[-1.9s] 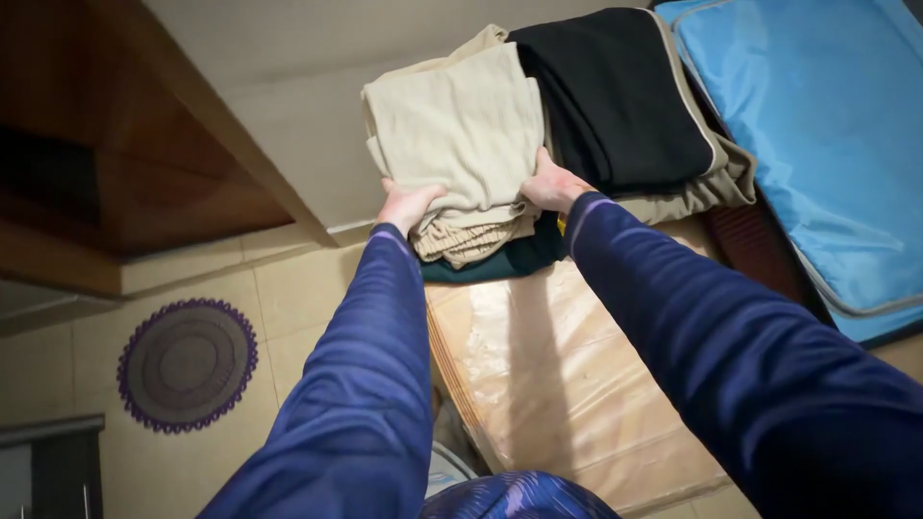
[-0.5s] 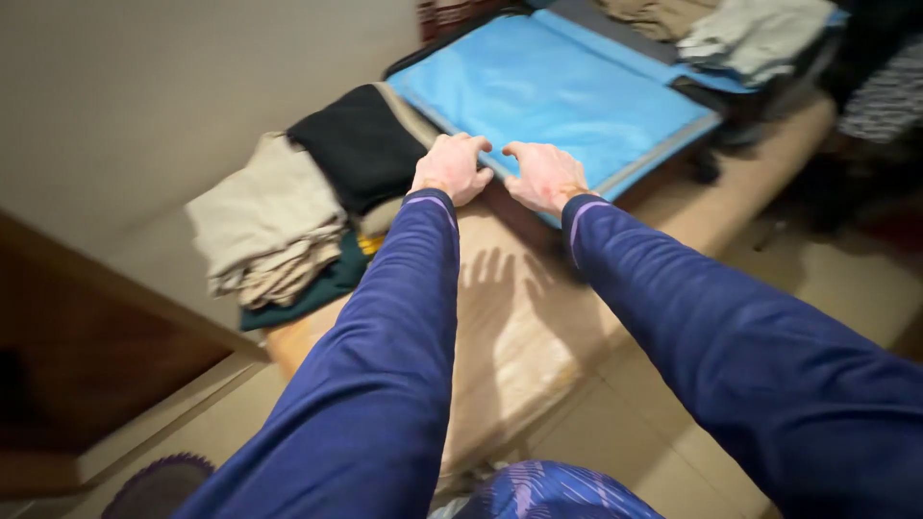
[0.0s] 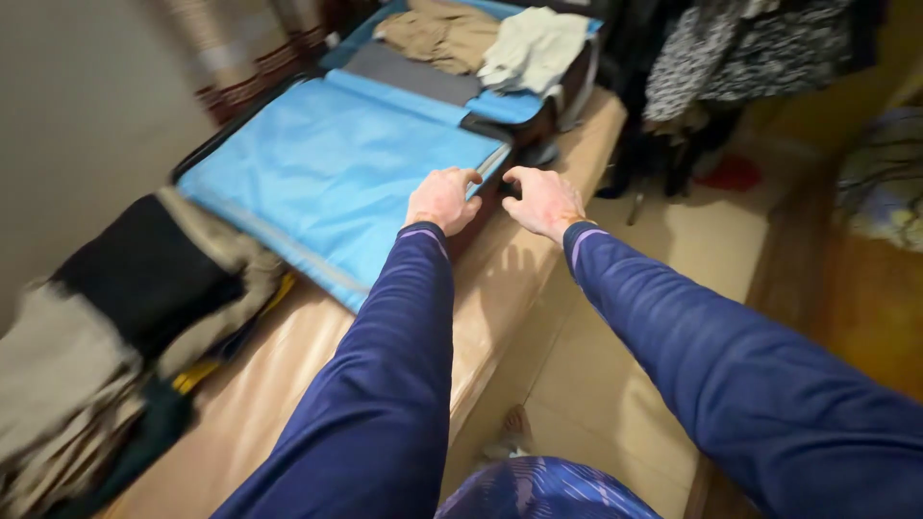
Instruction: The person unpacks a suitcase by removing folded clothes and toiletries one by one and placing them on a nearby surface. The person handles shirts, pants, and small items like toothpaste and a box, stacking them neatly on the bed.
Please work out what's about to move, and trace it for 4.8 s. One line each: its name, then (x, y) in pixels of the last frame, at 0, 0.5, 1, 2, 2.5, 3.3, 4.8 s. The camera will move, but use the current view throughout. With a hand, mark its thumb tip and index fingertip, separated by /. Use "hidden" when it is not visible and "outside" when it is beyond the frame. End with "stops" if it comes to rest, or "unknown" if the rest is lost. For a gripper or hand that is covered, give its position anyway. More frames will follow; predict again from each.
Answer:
cream shirt: (534, 49) (534, 49) (534, 49) (520, 71) (522, 77) (494, 76) (498, 97)
crumpled cream garment: hidden hidden hidden hidden hidden outside (534, 13)
left hand: (477, 200)/(478, 179) (575, 90)/(574, 77) (537, 69)/(526, 61) (491, 43)/(484, 49) (513, 58)/(476, 68) (481, 69)/(460, 86) (482, 52)/(454, 52)
right hand: (507, 199)/(507, 176) (609, 94)/(612, 82) (579, 31)/(575, 26) (531, 36)/(518, 37) (550, 33)/(544, 8) (511, 28)/(493, 7) (528, 6)/(522, 17)

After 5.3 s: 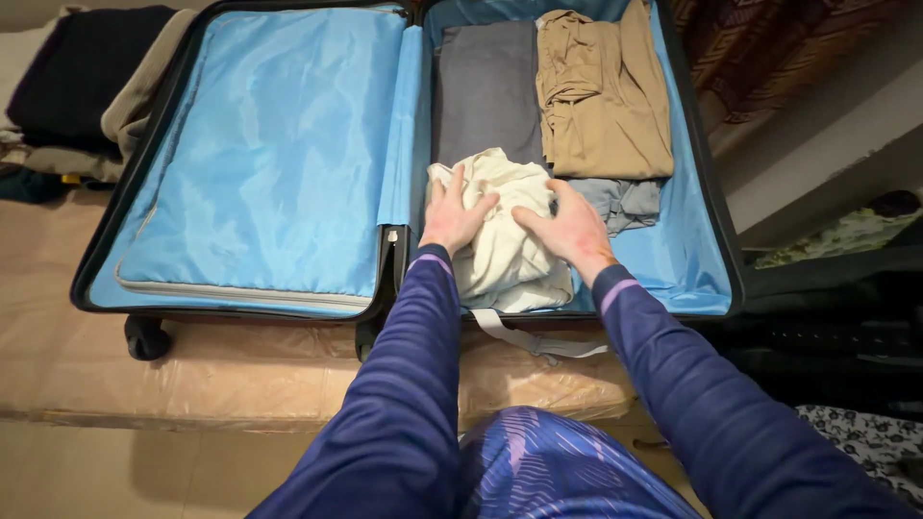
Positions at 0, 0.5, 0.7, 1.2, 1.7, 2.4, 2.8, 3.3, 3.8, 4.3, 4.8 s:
cream shirt: (519, 288) (519, 296) (518, 296) (331, 327) (6, 454) outside hidden hidden hidden hidden hidden
crumpled cream garment: (505, 219) (496, 234) (495, 228) (266, 243) outside outside (40, 258) (69, 234) (81, 235) (58, 237) (75, 229)
left hand: (496, 198)/(455, 163) (471, 192)/(471, 201) (441, 175)/(466, 193) (203, 232)/(233, 203) outside outside (34, 234)/(36, 223) (54, 210)/(76, 186) (46, 221)/(77, 200) (23, 236)/(44, 209) (39, 203)/(36, 173)
right hand: (511, 216)/(547, 182) (507, 221)/(501, 220) (514, 210)/(496, 211) (287, 212)/(260, 214) outside outside outside/(18, 195) (6, 271)/(30, 218) (34, 268)/(69, 212) (12, 263)/(42, 205) (46, 270)/(79, 230)

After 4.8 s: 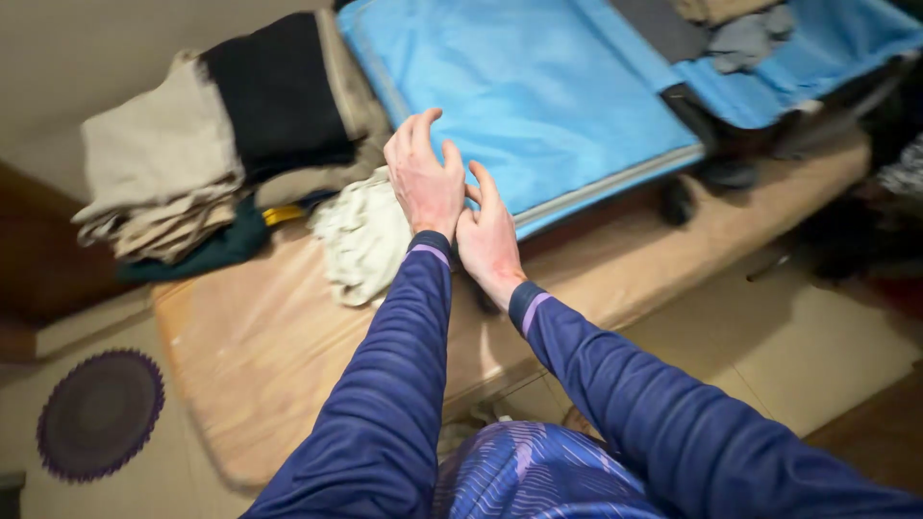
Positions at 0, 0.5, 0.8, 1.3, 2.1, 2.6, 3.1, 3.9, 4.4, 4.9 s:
folded tan pants: (721, 9) (721, 9) (721, 9) (721, 9) outside outside (766, 0) outside (761, 4) (593, 53)
left hand: (448, 145)/(437, 114) (780, 94)/(784, 74) (816, 54)/(823, 31) (761, 13)/(752, 1) outside outside outside/(747, 17) outside/(708, 13) outside/(708, 11) (587, 86)/(518, 77)
right hand: (472, 212)/(478, 164) (780, 121)/(781, 99) (851, 54)/(850, 36) outside outside outside/(809, 19) outside outside outside outside

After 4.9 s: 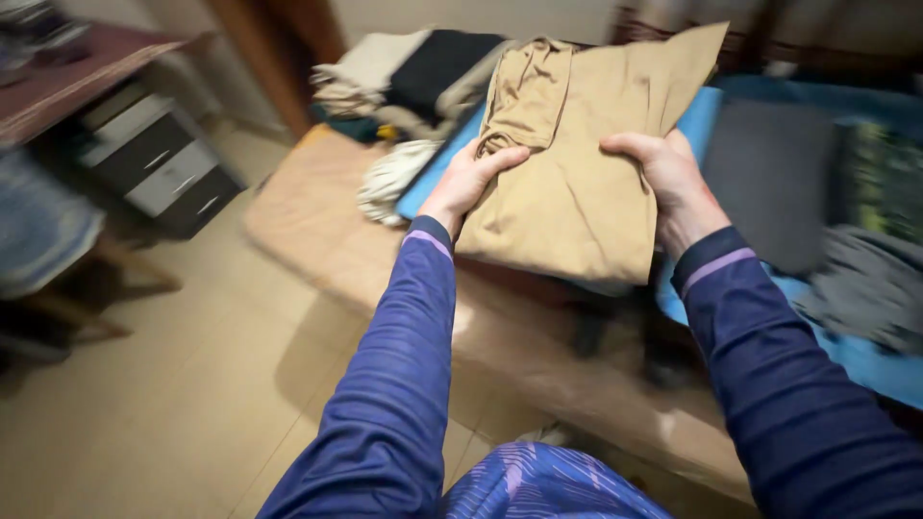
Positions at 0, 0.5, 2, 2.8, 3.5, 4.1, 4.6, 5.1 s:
folded tan pants: (577, 156) (339, 160) (416, 55) (440, 88) (443, 57) stops
left hand: (526, 152)/(525, 134) (252, 145)/(264, 135) (356, 21)/(371, 18) (399, 36)/(402, 5) (402, 45)/(412, 17) (429, 195)/(445, 195) (625, 415)/(647, 421) (808, 381)/(833, 389)
right hand: (607, 139)/(606, 119) (309, 131)/(319, 116) (399, 26)/(417, 10) (385, 38)/(414, 33) (366, 59)/(392, 52) (406, 204)/(420, 212) (604, 432)/(626, 436) (874, 443)/(880, 444)

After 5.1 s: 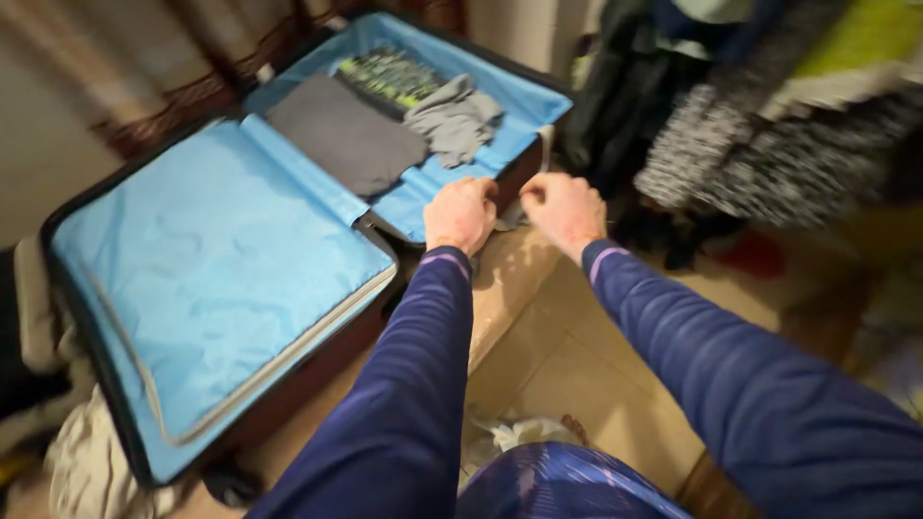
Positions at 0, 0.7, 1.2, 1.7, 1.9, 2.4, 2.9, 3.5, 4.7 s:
light gray shirt: (456, 120) (456, 120) (477, 102) (481, 102) (472, 82) (312, 166) (97, 513) outside (88, 435)
left hand: (483, 202)/(491, 191) (451, 119)/(446, 106) (462, 89)/(429, 62) (459, 96)/(425, 107) (450, 93)/(430, 122) (262, 184)/(273, 179) outside outside (87, 413)/(88, 392)
right hand: (526, 190)/(527, 187) (488, 97)/(493, 87) (477, 96)/(501, 82) (480, 77)/(485, 80) (476, 55)/(472, 61) (322, 120)/(299, 141) (41, 486)/(37, 510) outside (76, 476)/(66, 415)

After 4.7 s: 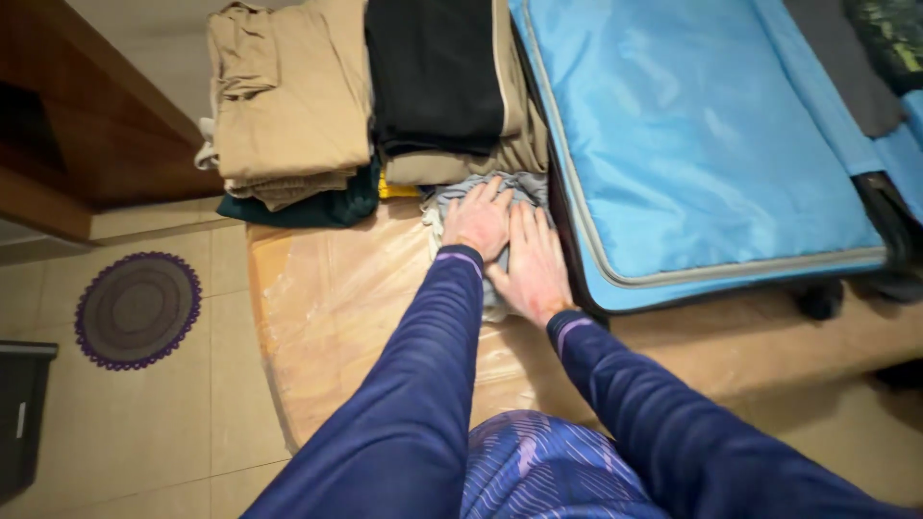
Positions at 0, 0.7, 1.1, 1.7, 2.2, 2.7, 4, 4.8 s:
light gray shirt: (493, 231) (532, 235) stops
black T-shirt with green print: (891, 36) (891, 36) (891, 36) (891, 36) outside outside (570, 293) (376, 298)
left hand: (510, 213)/(508, 191) (744, 134)/(759, 97) outside outside outside outside (671, 443)/(553, 387) (338, 355)/(277, 333)
right hand: (492, 267)/(518, 209) (822, 169)/(815, 134) outside outside outside outside (806, 423)/(785, 346) (420, 305)/(444, 276)

